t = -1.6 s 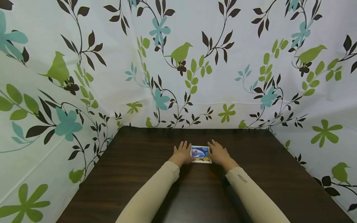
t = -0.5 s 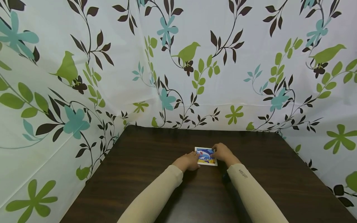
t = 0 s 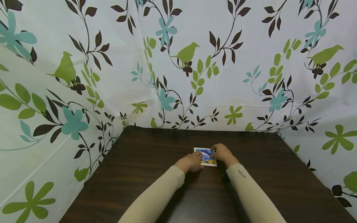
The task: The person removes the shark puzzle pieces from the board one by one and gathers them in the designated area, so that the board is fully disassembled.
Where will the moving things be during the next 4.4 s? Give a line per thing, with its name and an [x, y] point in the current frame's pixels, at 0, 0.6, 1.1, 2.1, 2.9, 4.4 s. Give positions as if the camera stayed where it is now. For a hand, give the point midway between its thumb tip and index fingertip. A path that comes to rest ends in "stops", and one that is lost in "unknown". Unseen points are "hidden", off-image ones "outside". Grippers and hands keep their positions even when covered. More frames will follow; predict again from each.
light blue corner puzzle piece: [210, 152] [210, 152] [210, 152] [210, 150] [210, 150] [242, 150]
right hand: [211, 155] [211, 156] [211, 156] [211, 153] [211, 152] [246, 152]

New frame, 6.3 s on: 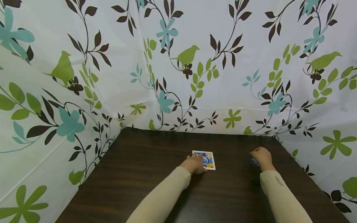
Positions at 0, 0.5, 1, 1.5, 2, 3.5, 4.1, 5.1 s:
dark blue edge puzzle piece: [203, 154] [203, 154] [203, 154] [204, 155] [203, 155] [203, 154] [202, 151] [242, 159]
right hand: [254, 155] [212, 153] [206, 158] [205, 157] [205, 158] [204, 156] [205, 152] [248, 160]

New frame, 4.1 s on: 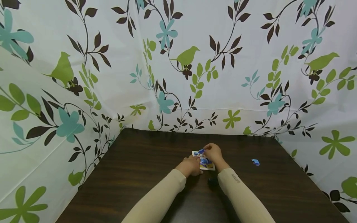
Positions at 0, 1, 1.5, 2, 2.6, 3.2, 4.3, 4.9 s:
dark blue edge puzzle piece: [202, 151] [242, 159] stops
right hand: [205, 152] [248, 160] [249, 162] unknown

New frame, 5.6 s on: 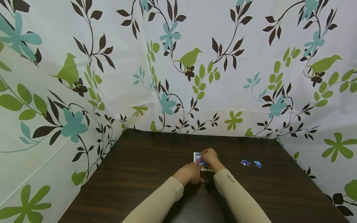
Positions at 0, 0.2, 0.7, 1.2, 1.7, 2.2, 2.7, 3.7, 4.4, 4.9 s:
blue and white corner puzzle piece: [199, 155] [199, 155] [212, 152] [231, 158] [232, 160] stops
right hand: [200, 158] [200, 158] [214, 155] [235, 163] [236, 165] [237, 165] [237, 166] [208, 161] stops

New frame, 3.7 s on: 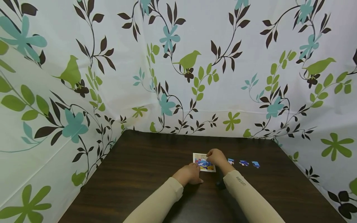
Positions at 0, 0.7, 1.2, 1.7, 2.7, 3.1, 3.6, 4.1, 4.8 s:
blue striped edge puzzle piece: [210, 163] [210, 163] [209, 162] [210, 162] [210, 161] [230, 159] [257, 171] [257, 173] [259, 173]
left hand: [200, 177] [201, 177] [207, 175] stops
right hand: [207, 161] [208, 164] [208, 163] [209, 164] [211, 162] [231, 157] [259, 169] [262, 174] [263, 174]

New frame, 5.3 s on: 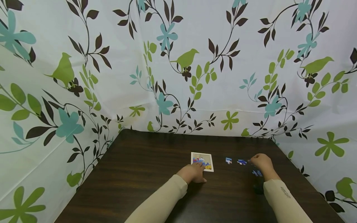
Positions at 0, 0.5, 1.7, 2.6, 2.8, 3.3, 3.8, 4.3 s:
left hand: [205, 176] [205, 177] [205, 176] [198, 174] [198, 174] [198, 175] stops
right hand: [252, 164] [220, 158] [201, 162] [201, 163] [201, 162] [202, 161] [202, 161] [203, 157]

